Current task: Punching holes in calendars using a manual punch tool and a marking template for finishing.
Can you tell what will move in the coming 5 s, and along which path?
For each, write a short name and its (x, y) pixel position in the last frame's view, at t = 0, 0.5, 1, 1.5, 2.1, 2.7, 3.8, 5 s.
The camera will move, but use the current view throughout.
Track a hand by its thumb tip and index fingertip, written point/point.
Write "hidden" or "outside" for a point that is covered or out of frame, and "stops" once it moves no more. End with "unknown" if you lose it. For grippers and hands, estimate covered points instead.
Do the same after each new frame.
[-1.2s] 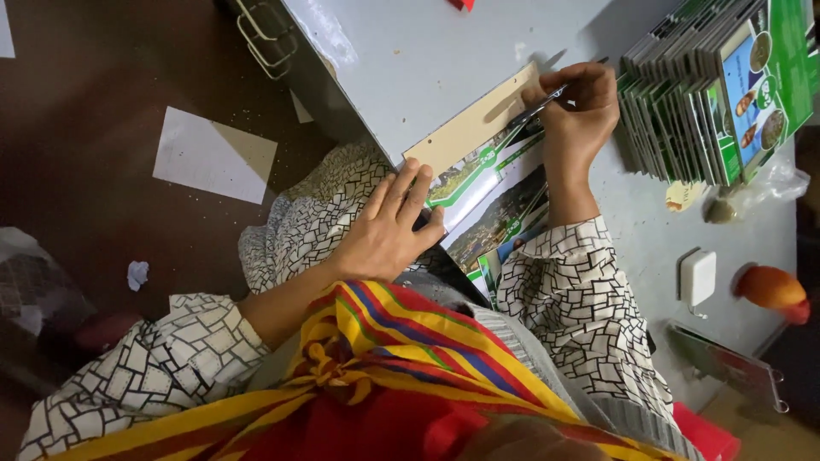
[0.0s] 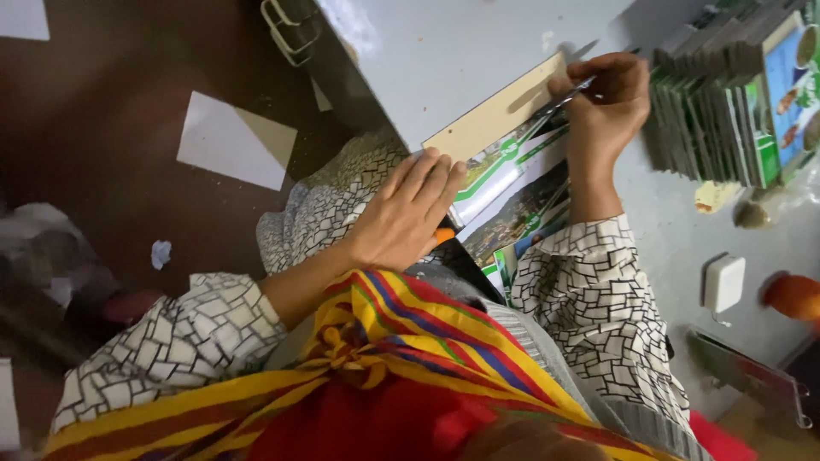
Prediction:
black marker pen: (583, 85) (622, 107) (506, 120) (487, 130) (495, 122) (622, 77) (602, 58) (617, 91)
left hand: (446, 235)/(463, 167) (443, 208)/(458, 162) (442, 213)/(455, 169) (443, 206)/(449, 175) (446, 204)/(455, 170) (480, 177)/(476, 166) (520, 149)/(529, 133) (534, 124)/(541, 120)
right hand: (552, 80)/(593, 68) (581, 90)/(565, 81) (464, 120)/(464, 124) (452, 124)/(458, 123) (454, 121)/(465, 122) (585, 72)/(577, 69) (572, 58)/(571, 63) (602, 70)/(602, 67)

